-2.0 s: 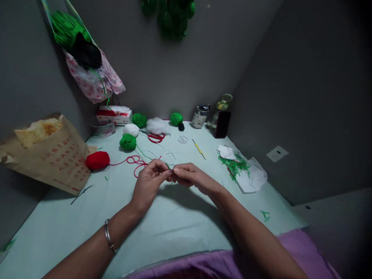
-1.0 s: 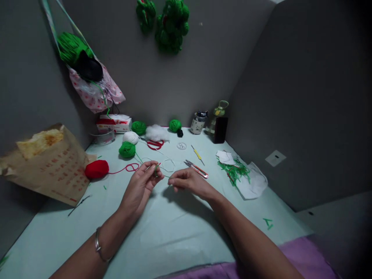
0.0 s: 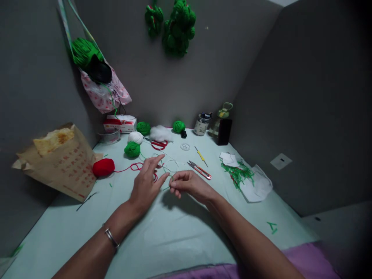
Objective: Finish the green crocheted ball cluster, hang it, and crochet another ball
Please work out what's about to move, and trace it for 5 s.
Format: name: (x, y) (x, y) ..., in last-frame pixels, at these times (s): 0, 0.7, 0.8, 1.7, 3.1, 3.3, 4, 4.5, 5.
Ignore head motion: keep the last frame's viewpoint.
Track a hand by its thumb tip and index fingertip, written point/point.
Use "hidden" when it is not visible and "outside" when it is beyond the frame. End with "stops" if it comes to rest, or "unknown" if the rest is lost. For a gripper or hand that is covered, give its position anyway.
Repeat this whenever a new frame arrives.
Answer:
yellow crochet hook: (201, 156) (201, 156) (201, 156) (201, 156) (203, 166) (208, 166) (199, 189) (200, 185) (195, 199)
green yarn strand with crochet stitches: (170, 179) (175, 173) (175, 174) (176, 172) (176, 176) (174, 175) stops
left hand: (168, 172)/(166, 161) (176, 176)/(174, 175) (177, 177)/(174, 178) (178, 179)/(176, 182) (178, 178)/(176, 183) (176, 176)/(174, 182) (175, 173)/(173, 177) stops
right hand: (170, 185)/(171, 187) (175, 174)/(177, 177) (174, 175)/(177, 178) (181, 159)/(179, 165) (194, 167)/(191, 170) (200, 165)/(194, 168) (187, 185)/(181, 184) (187, 183)/(181, 180) (186, 187)/(174, 179)

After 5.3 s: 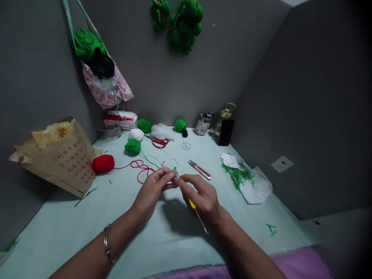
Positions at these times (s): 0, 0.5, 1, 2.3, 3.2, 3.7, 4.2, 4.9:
yellow crochet hook: (192, 205) (197, 200) (208, 169) (231, 197) (239, 223) (213, 255) (226, 225) (233, 225)
green yarn strand with crochet stitches: (176, 173) (176, 174) (180, 178) (201, 199) (195, 206) (190, 202) (190, 201) (187, 204)
left hand: (177, 173)/(175, 178) (179, 175)/(177, 181) (181, 175)/(181, 180) (182, 188)/(177, 179) (196, 206)/(197, 188) (195, 206)/(189, 181) (191, 201)/(190, 184) (189, 201)/(187, 183)
right hand: (187, 189)/(174, 179) (188, 188)/(176, 179) (201, 170)/(195, 172) (215, 197)/(212, 196) (207, 214)/(203, 213) (195, 218)/(190, 208) (202, 208)/(195, 204) (204, 214)/(194, 208)

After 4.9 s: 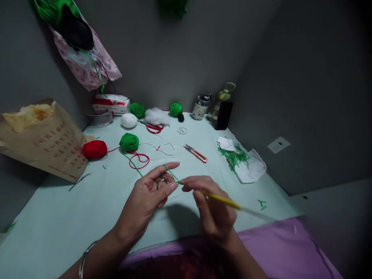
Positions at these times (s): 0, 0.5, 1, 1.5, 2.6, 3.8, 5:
yellow crochet hook: (223, 200) (216, 192) (213, 185) (195, 222) (217, 173) (222, 182) (217, 224)
left hand: (180, 180)/(179, 163) (183, 182)/(183, 165) (183, 184)/(184, 168) stops
right hand: (195, 192)/(184, 186) (190, 187)/(182, 182) (197, 181)/(189, 181) (188, 196)/(177, 189) (202, 179)/(193, 180) (202, 181)/(194, 181) (192, 200)/(182, 192)

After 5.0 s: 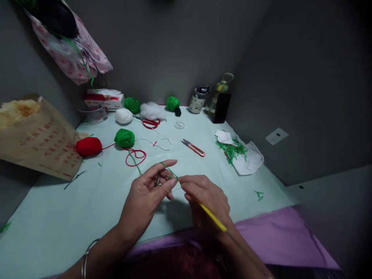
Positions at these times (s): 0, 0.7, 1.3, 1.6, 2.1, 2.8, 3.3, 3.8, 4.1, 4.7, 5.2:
yellow crochet hook: (213, 217) (224, 178) (217, 183) (194, 214) (217, 174) (216, 173) (218, 185) (217, 173) (209, 226) (217, 182) (219, 182)
left hand: (178, 177)/(177, 163) (178, 175)/(178, 163) (175, 172)/(181, 165) (181, 176)/(182, 161) (183, 179)/(184, 167) (175, 175)/(177, 162) (177, 173)/(180, 166) (174, 175)/(177, 167) (175, 176)/(175, 162) (179, 180)/(181, 168) (173, 174)/(174, 164)
right hand: (188, 193)/(177, 187) (203, 178)/(193, 179) (191, 179)/(183, 178) (183, 189)/(175, 178) (195, 174)/(187, 172) (196, 173)/(189, 172) (193, 179)/(185, 177) (199, 176)/(190, 177) (187, 194)/(174, 189) (193, 180)/(183, 179) (196, 178)/(185, 180)

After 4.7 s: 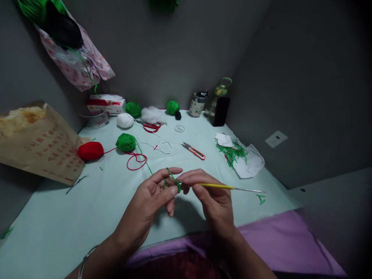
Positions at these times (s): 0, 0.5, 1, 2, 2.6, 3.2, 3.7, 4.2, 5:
yellow crochet hook: (217, 186) (220, 186) (221, 189) (196, 225) (219, 171) (212, 168) (185, 205) (203, 166) (213, 151)
green yarn strand with crochet stitches: (178, 186) (178, 185) (179, 184) (178, 184) (177, 184) (177, 171) (176, 170) (171, 168) (171, 156)
left hand: (181, 184)/(182, 172) (174, 178)/(175, 168) (179, 182)/(177, 167) (178, 182)/(176, 163) (179, 179)/(177, 162) (178, 169)/(178, 155) (177, 165)/(176, 154) (172, 165)/(173, 152) (173, 153)/(175, 147)
right hand: (194, 184)/(185, 184) (197, 183)/(187, 185) (196, 184)/(186, 185) (185, 198)/(173, 191) (200, 177)/(191, 178) (194, 168)/(184, 169) (179, 182)/(168, 170) (184, 165)/(175, 164) (191, 156)/(181, 152)

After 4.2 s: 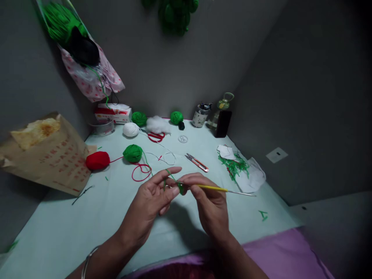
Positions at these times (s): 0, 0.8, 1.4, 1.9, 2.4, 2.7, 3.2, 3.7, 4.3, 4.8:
yellow crochet hook: (213, 188) (221, 172) (197, 150) (175, 157) (176, 159) (200, 162) (208, 142) (211, 167) (186, 157) (190, 156)
green yarn strand with crochet stitches: (181, 188) (180, 174) (169, 164) (160, 166) (159, 166) (173, 165) (185, 153) (173, 176) (164, 165) (167, 162)
left hand: (183, 185)/(181, 170) (182, 171)/(183, 163) (169, 164)/(174, 159) (161, 166)/(165, 166) (158, 164)/(163, 161) (179, 164)/(178, 159) (192, 151)/(187, 146) (181, 176)/(179, 160) (167, 167)/(167, 153) (166, 157)/(165, 147)
right hand: (193, 186)/(185, 184) (200, 175)/(191, 172) (186, 156)/(179, 156) (164, 160)/(159, 158) (165, 161)/(160, 161) (183, 164)/(178, 161) (199, 143)/(193, 147) (194, 168)/(188, 171) (173, 160)/(169, 159) (177, 157)/(174, 156)

